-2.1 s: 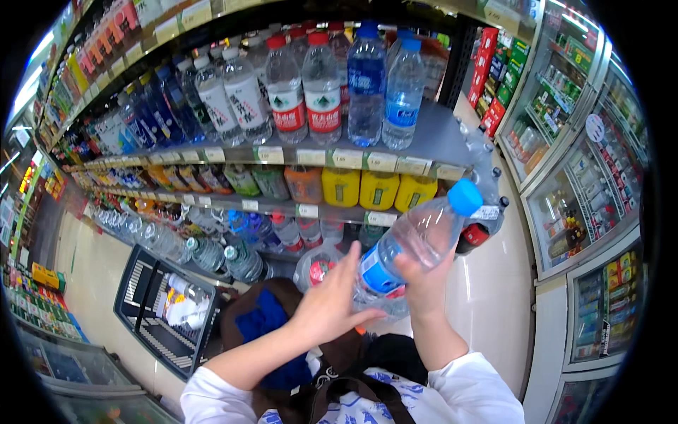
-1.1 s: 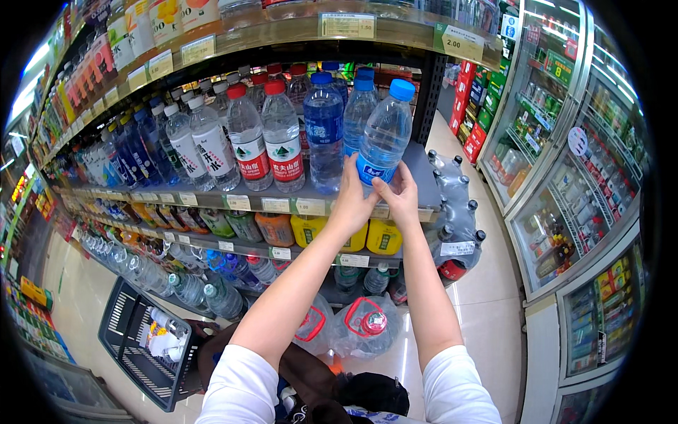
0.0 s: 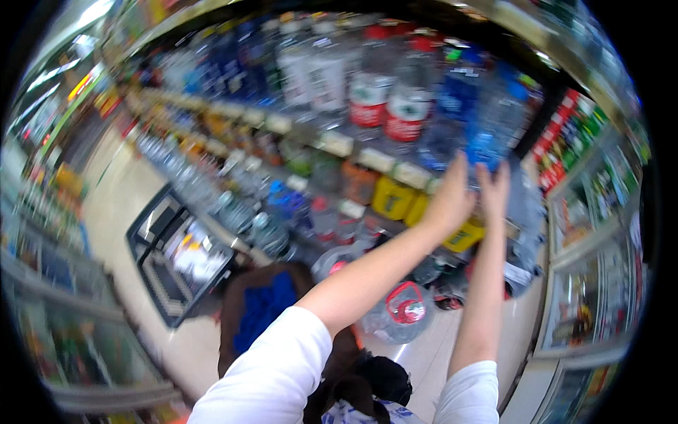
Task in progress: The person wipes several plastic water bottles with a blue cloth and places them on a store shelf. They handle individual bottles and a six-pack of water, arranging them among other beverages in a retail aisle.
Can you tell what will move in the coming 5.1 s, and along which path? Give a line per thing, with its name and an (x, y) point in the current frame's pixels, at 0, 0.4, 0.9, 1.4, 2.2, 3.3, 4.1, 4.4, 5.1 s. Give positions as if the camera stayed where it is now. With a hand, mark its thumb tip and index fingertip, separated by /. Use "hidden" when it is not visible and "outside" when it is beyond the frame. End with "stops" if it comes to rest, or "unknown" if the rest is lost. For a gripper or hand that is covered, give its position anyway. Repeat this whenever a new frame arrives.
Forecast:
water bottle with blue cap and blue label: (496, 129) (493, 146) stops
blue cloth: (265, 307) (265, 307) (265, 307) (265, 307) (265, 307) (292, 314) (293, 314) (302, 321) (299, 322)
pink-capped bottle with tree label: (191, 260) (191, 260) (216, 273) (201, 256) (313, 309) hidden (322, 317) (352, 317) (338, 322)
left hand: (473, 191)/(458, 155) (242, 278)/(248, 265) (211, 274)/(217, 265) (202, 281)/(196, 263) (273, 321)/(248, 317) (313, 326)/(308, 313) (335, 340)/(335, 300) (357, 341)/(358, 315) (338, 327)/(353, 317)
right hand: (477, 165)/(492, 153) (370, 294)/(379, 274) (312, 317)/(310, 302) (311, 312)/(309, 301) (366, 265)/(389, 238) (338, 304)/(335, 268) (303, 331)/(321, 273) (337, 316)/(354, 272) (429, 284)/(431, 247)

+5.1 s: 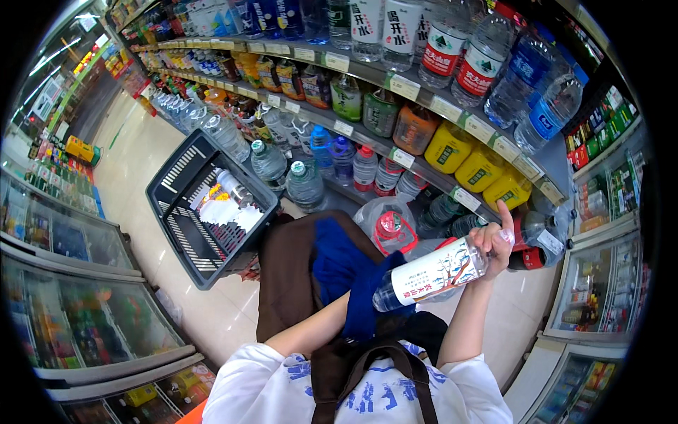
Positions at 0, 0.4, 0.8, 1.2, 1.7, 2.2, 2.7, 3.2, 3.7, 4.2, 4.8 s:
blue cloth: (350, 276) (349, 268) (351, 275) (344, 268) (344, 278) (266, 269) (236, 248) (258, 229) (260, 232) (219, 251) (318, 313)
pink-capped bottle with tree label: (436, 270) (438, 257) (441, 268) (437, 270) (419, 294) (402, 269) (316, 268) (309, 247) (309, 237) (307, 236) (306, 221)
white-capped bottle with tiger label: (234, 189) (234, 189) (234, 189) (234, 189) (234, 189) (234, 189) (234, 189) (234, 189) (235, 190) (199, 201) (347, 245)
left hand: (394, 280)/(406, 270) (366, 262)/(369, 251) (365, 263)/(367, 255) (370, 273)/(366, 248) (376, 311)/(383, 293) (224, 252)/(233, 245) (191, 224)/(206, 217) (246, 200)/(227, 199) (242, 202)/(248, 204) (190, 225)/(209, 210) (346, 288)/(354, 271)
right hand: (498, 237)/(498, 200) (498, 244)/(505, 220) (489, 262)/(507, 235) (483, 285)/(504, 229) (456, 256)/(451, 218) (450, 250)/(465, 209) (303, 268)/(289, 250) (300, 253)/(285, 243) (295, 241)/(287, 221) (310, 230)/(310, 204) (413, 176)/(374, 156)

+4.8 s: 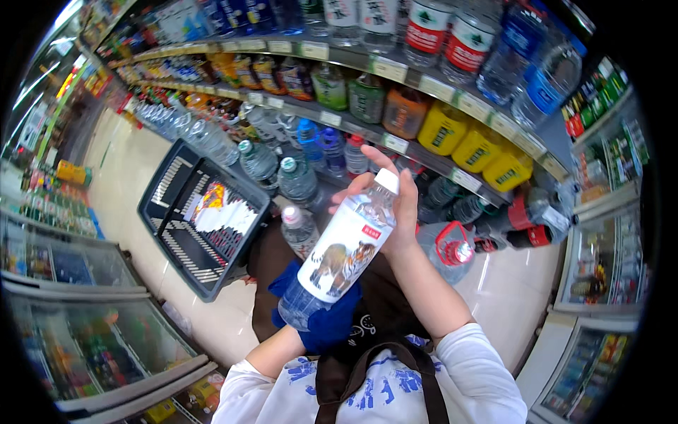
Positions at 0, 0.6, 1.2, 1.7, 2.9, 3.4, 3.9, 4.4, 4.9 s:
blue cloth: (323, 316) (326, 285) (378, 268) (366, 254) hidden hidden hidden hidden hidden
white-capped bottle with tiger label: (344, 249) (392, 256) hidden hidden (457, 276) (429, 253) (469, 254) (448, 251) (437, 241)
left hand: (349, 290)/(355, 271) (356, 271)/(366, 261) (406, 292)/(401, 265) (425, 286)/(422, 263) unknown
right hand: (408, 167)/(363, 149) (420, 199)/(397, 169) (382, 228)/(391, 189) (447, 238)/(445, 217) (426, 247)/(433, 201) (443, 209)/(431, 198) (514, 201)/(504, 174) (500, 201)/(454, 166) (465, 199)/(419, 192)

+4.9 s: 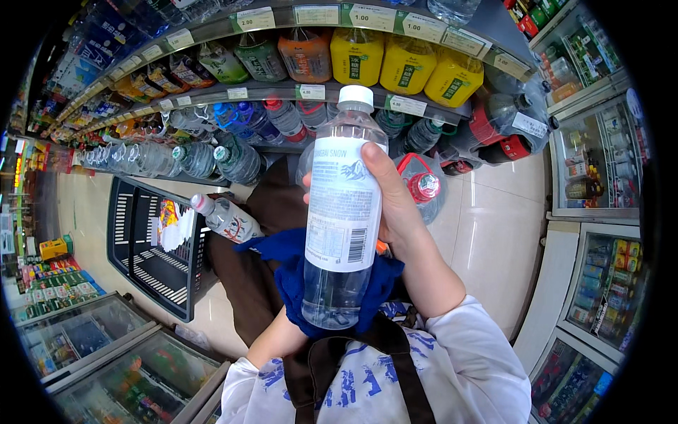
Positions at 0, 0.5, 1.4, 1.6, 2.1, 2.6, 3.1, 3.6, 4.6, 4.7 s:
white-capped bottle with tiger label: (343, 212) (351, 206) (378, 230) (387, 233) (361, 231) (361, 211) (327, 239) (399, 176) (389, 207) (382, 208)
right hand: (371, 139)/(319, 146) (352, 161)/(338, 148) (401, 255)/(376, 137) (359, 278)/(410, 156) (331, 268)/(355, 178) (329, 245)/(377, 162) (309, 280)/(333, 184) (380, 207)/(407, 142) (435, 156)/(342, 117) (432, 159)/(335, 120)

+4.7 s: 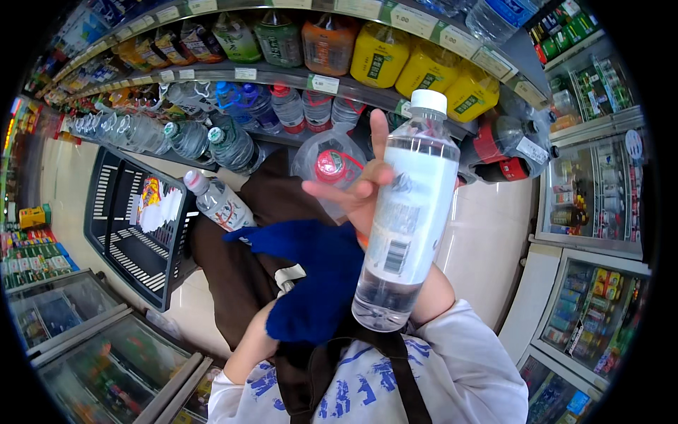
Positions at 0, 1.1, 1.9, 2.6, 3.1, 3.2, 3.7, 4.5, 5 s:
blue cloth: hidden (284, 275) (268, 298) (240, 313) (240, 286) (238, 286) (263, 293) (254, 285) (266, 282)
white-capped bottle with tiger label: (407, 212) (345, 199) (293, 235) (275, 284) (292, 284) (294, 291) (296, 221) (297, 214) (323, 211)
right hand: (458, 172)/(375, 115) (325, 251)/(363, 141) (279, 306)/(321, 179) (283, 347)/(249, 237) (280, 335)/(266, 224) (284, 335)/(267, 231) (289, 157)/(268, 178) (328, 139)/(263, 158) (385, 138)/(281, 155)

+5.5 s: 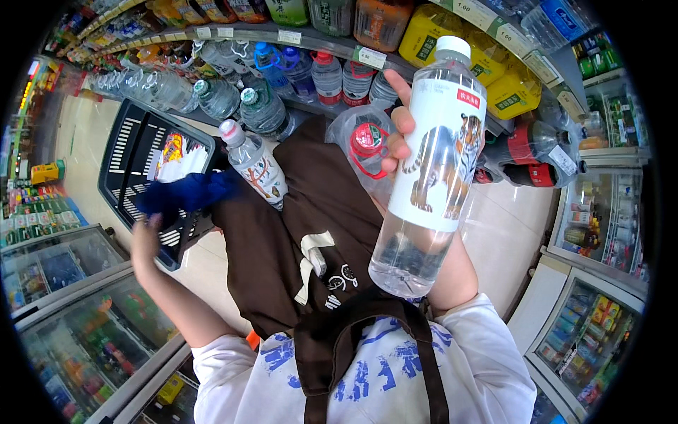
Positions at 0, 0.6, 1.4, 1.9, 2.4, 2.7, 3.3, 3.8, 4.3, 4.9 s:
blue cloth: (185, 195) (205, 186) stops
pink-capped bottle with tree label: (255, 165) (255, 165) (255, 165) (255, 165) (255, 165) (255, 165) (255, 165) (257, 161) (272, 214) (284, 198)
white-capped bottle with tiger label: (432, 170) (410, 190) (352, 187) (352, 195) (352, 191) (376, 196) (400, 185) (437, 197) hidden hidden
left hand: (145, 225)/(138, 222) (397, 294)/(347, 193) (358, 278)/(331, 205) (309, 289)/(383, 249) (266, 250)/(374, 225) (281, 237)/(347, 196) (316, 234)/(214, 203) (268, 166)/(241, 146) (296, 225)/(267, 195) (301, 219)/(276, 191)
right hand: (484, 114)/(392, 74) (500, 205)/(373, 93) (405, 205)/(390, 107) (410, 133)/(316, 142) (386, 190)/(324, 171) (363, 250)/(360, 164) (358, 246)/(407, 146) (386, 238)/(459, 147) unknown

